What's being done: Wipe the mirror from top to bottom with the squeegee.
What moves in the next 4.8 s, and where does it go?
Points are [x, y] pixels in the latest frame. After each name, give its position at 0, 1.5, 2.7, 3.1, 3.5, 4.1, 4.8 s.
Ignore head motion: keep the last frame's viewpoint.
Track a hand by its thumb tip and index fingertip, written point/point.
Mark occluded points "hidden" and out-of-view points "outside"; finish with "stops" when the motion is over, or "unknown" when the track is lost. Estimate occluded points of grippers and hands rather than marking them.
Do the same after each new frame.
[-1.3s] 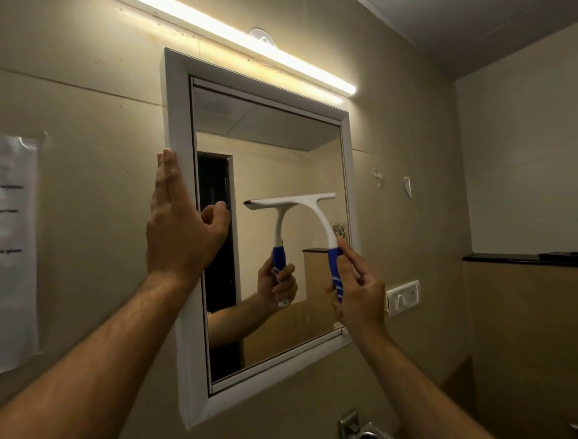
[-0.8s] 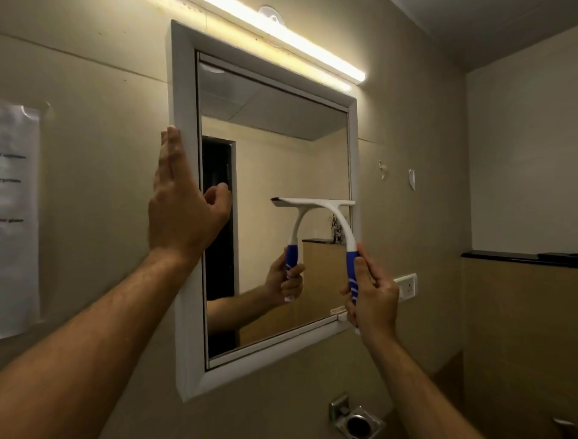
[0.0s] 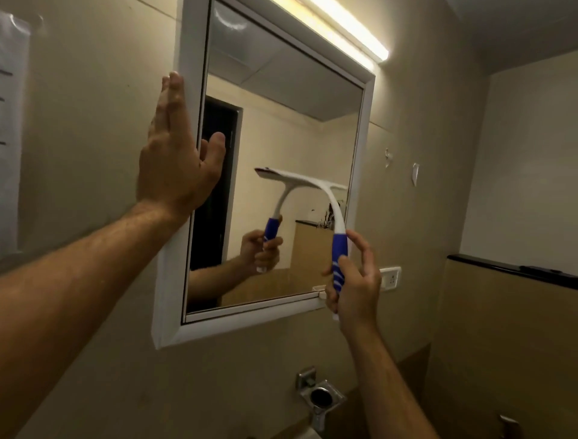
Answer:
white squeegee with blue handle: [338, 217] [345, 260] [341, 266] [339, 284] [337, 275] [339, 260] [342, 223]
left hand: [215, 129]/[170, 71] [219, 143]/[178, 107] [191, 150]/[165, 105] [190, 150]/[163, 107] [192, 152]/[165, 112] stops
right hand: [344, 255]/[346, 232] [358, 301]/[357, 282] [354, 309]/[356, 291] [349, 328]/[351, 310] [346, 323]/[347, 305] [339, 296]/[348, 271] [338, 256]/[348, 236]

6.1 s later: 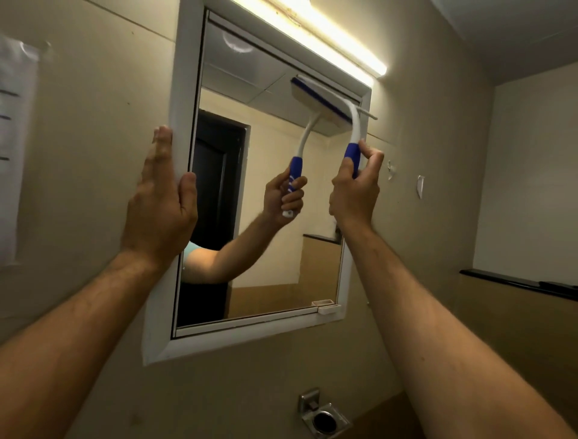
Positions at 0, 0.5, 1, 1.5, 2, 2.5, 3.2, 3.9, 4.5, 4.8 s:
white squeegee with blue handle: [356, 132] [362, 128] [349, 158] [342, 201] [339, 237] [345, 239] [332, 255] [334, 268] [329, 285] [323, 311]
left hand: [189, 171]/[163, 125] [190, 172]/[164, 126] [190, 174]/[166, 126] [189, 172]/[166, 125] [188, 171]/[164, 128] [187, 171]/[156, 128] [187, 173]/[157, 133] [185, 174]/[159, 135] [183, 175]/[156, 138] [182, 175]/[155, 139]
right hand: [350, 158]/[361, 145] [356, 154]/[366, 143] [343, 181]/[359, 166] [331, 222]/[349, 205] [328, 266]/[344, 236] [332, 266]/[348, 236] [321, 284]/[336, 251] [330, 286]/[333, 267] [335, 306]/[329, 284] [331, 340]/[323, 318]

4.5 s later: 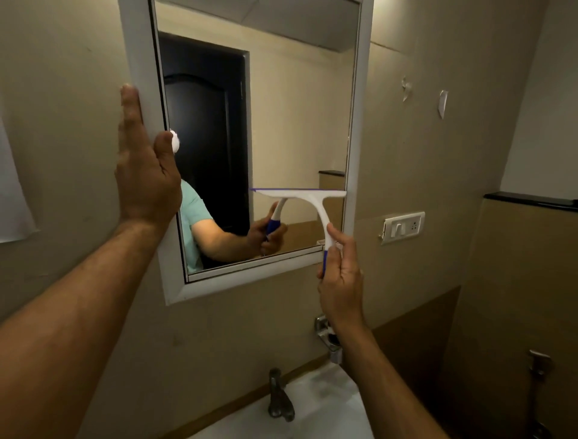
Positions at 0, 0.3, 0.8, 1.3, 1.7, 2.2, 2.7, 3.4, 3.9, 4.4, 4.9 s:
white squeegee with blue handle: [326, 226] [321, 251] [322, 259] [324, 264] [287, 263] [266, 279] [262, 266] [263, 281] [266, 278] [273, 281] [311, 279]
left hand: [159, 129]/[121, 90] [157, 129]/[119, 91] [157, 131]/[122, 95] [158, 136]/[122, 99] [158, 138]/[124, 102] [156, 140]/[123, 102] [155, 143]/[124, 108] [154, 147]/[124, 115] [153, 149]/[123, 117] stops
right hand: [333, 246]/[326, 226] [330, 276]/[321, 257] [330, 282]/[322, 266] [330, 284]/[322, 267] [293, 292]/[285, 273] [271, 311]/[261, 293] [265, 298]/[257, 277] [270, 313]/[261, 293] [273, 306]/[264, 284] [280, 311]/[273, 290] [317, 295]/[310, 279]

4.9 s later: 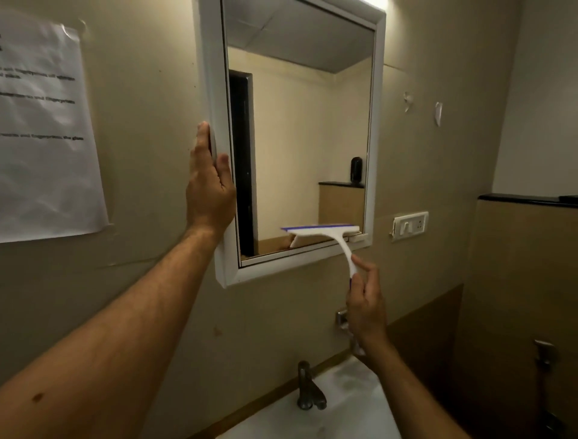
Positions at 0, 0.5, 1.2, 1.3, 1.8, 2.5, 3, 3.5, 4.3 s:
white squeegee with blue handle: [350, 259] [362, 228] [366, 136] [369, 109] [367, 93] [370, 119] [373, 128] [380, 152] [371, 174]
left hand: [222, 151]/[201, 123] [226, 108]/[196, 75] [228, 111]/[200, 77] [228, 111]/[200, 77] [230, 104]/[201, 75] [259, 117]/[242, 95] [220, 110]/[192, 79] [227, 113]/[201, 80] [225, 111]/[198, 77]
right hand: [356, 272]/[350, 258] [369, 240]/[360, 257] [369, 142]/[357, 162] [374, 111]/[368, 123] [375, 98]/[361, 112] [378, 123]/[361, 133] [382, 131]/[367, 140] [389, 159]/[371, 168] [373, 185]/[361, 200]

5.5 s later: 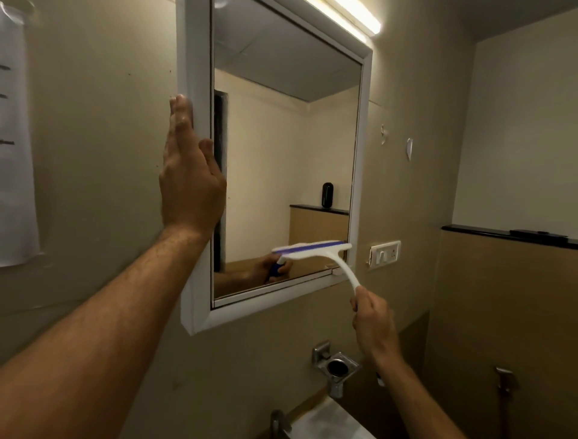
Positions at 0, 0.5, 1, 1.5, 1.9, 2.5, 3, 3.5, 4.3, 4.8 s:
white squeegee with blue handle: [350, 274] [347, 290] [343, 292] [341, 245] [341, 248] [306, 84] [318, 108] [302, 141] [326, 173] [346, 127]
left hand: [204, 136]/[176, 95] [202, 156]/[176, 115] [200, 161]/[177, 123] [205, 164]/[183, 124] [201, 158]/[183, 110] [199, 59]/[178, 13] [200, 67]/[179, 27] [195, 78]/[177, 44] [190, 109]/[177, 73] unknown
right hand: [358, 287]/[348, 308] [355, 300]/[346, 323] [350, 304]/[338, 325] [349, 251]/[334, 272] [346, 256]/[333, 274] [309, 92]/[309, 75] [321, 120]/[322, 106] [302, 157]/[303, 140] [330, 182]/[328, 169] [353, 135]/[350, 125]

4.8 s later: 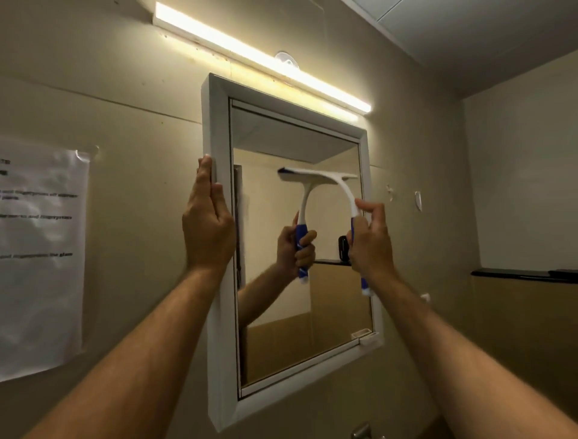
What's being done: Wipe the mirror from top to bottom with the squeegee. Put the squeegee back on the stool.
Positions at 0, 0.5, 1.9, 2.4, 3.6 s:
white squeegee with blue handle: [352, 204] [319, 220] [340, 408] [348, 404] hidden
right hand: [360, 210]/[355, 202] [319, 236]/[320, 221] [347, 438]/[342, 419] outside/[357, 410] unknown

